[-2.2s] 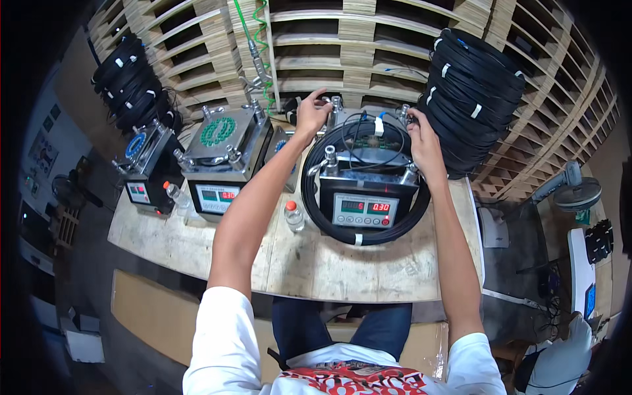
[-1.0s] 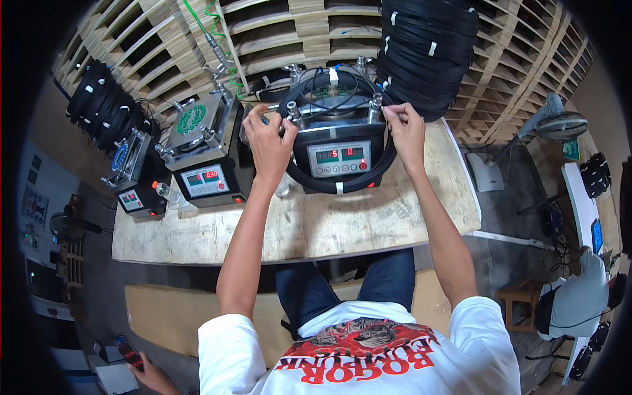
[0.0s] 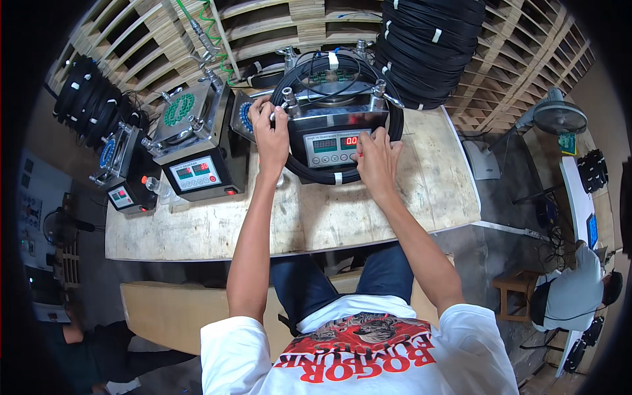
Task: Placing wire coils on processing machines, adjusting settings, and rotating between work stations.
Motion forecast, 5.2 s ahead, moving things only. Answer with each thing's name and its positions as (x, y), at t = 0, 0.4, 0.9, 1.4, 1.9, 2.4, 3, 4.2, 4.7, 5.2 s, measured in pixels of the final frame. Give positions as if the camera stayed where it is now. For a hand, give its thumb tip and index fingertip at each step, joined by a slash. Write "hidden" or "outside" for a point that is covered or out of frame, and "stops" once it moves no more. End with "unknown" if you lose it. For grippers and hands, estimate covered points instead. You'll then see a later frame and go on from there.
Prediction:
left hand: (280, 107)/(281, 109) (283, 116)/(274, 113) (273, 103)/(271, 112) (280, 43)/(282, 62) (281, 46)/(278, 62) (274, 42)/(265, 55) (279, 40)/(269, 50) (275, 53)/(272, 58) (283, 57)/(279, 55) (295, 61)/(278, 47)
right hand: (357, 154)/(363, 146) (389, 112)/(399, 105) (390, 102)/(397, 104) (356, 41)/(360, 51) (361, 39)/(363, 46) (368, 34)/(369, 44) (366, 34)/(361, 41) (368, 41)/(364, 38) (363, 45)/(362, 42) (361, 49)/(364, 43)

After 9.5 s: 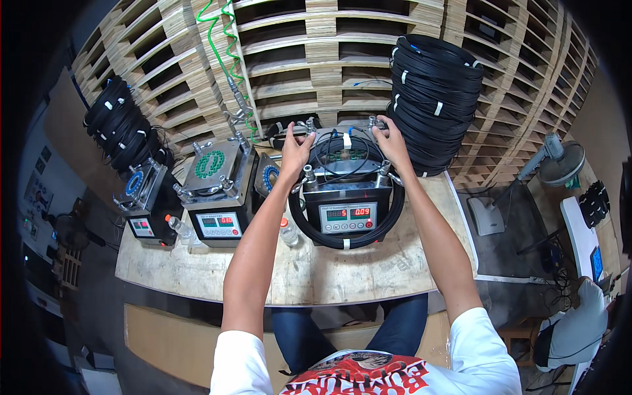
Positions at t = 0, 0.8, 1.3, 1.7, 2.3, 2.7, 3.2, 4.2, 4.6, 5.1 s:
left hand: (314, 133)/(293, 122) (313, 133)/(291, 121) (304, 130)/(285, 122) (302, 127)/(291, 123) (304, 126)/(303, 125) (304, 127)/(303, 127) (303, 128)/(307, 131) (310, 128)/(306, 128) (313, 129)/(311, 127) (313, 132)/(311, 131)
right hand: (374, 129)/(377, 118) (375, 126)/(376, 118) (380, 120)/(377, 116) (381, 118)/(382, 117) (383, 119)/(376, 119) (385, 120)/(375, 122) (384, 123)/(375, 124) (382, 121)/(373, 123) (382, 122)/(376, 121) (378, 127)/(373, 123)

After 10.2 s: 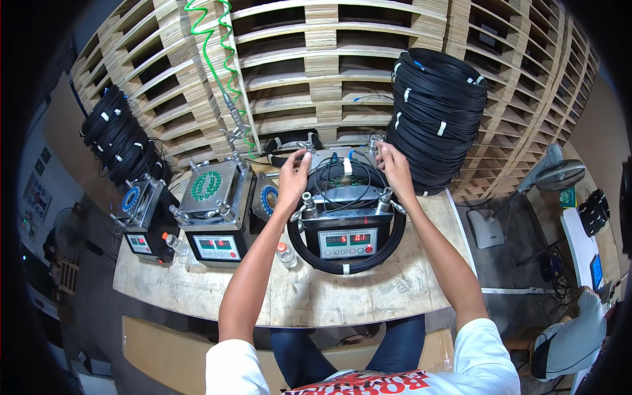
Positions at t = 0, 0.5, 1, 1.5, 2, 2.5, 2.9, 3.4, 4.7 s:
right hand: (385, 146)/(376, 145) (383, 148)/(375, 146) (383, 149)/(374, 145) (384, 149)/(375, 144) (383, 150)/(374, 145) (383, 150)/(376, 144) (384, 153)/(379, 140) (383, 151)/(382, 136) (379, 148)/(386, 134)

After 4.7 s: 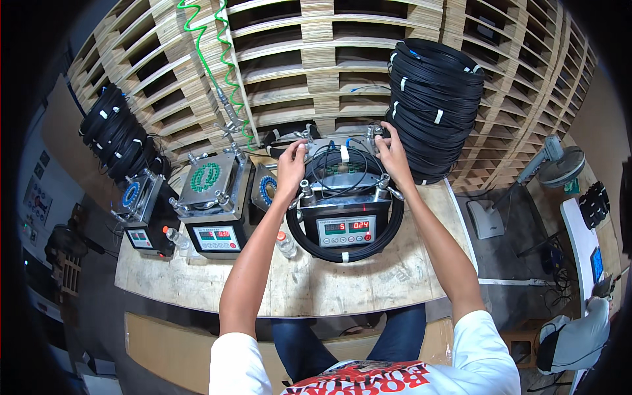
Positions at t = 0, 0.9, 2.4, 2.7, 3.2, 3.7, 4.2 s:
left hand: (303, 145)/(305, 141) (303, 145)/(298, 139) (305, 146)/(296, 137) (305, 146)/(296, 135) (306, 147)/(298, 138) (306, 146)/(301, 140) (302, 142)/(293, 135)
right hand: (377, 136)/(383, 123) (381, 134)/(383, 126) (377, 134)/(375, 131) (377, 135)/(375, 131) (376, 134)/(372, 133) (374, 135)/(373, 133) (376, 135)/(378, 129)

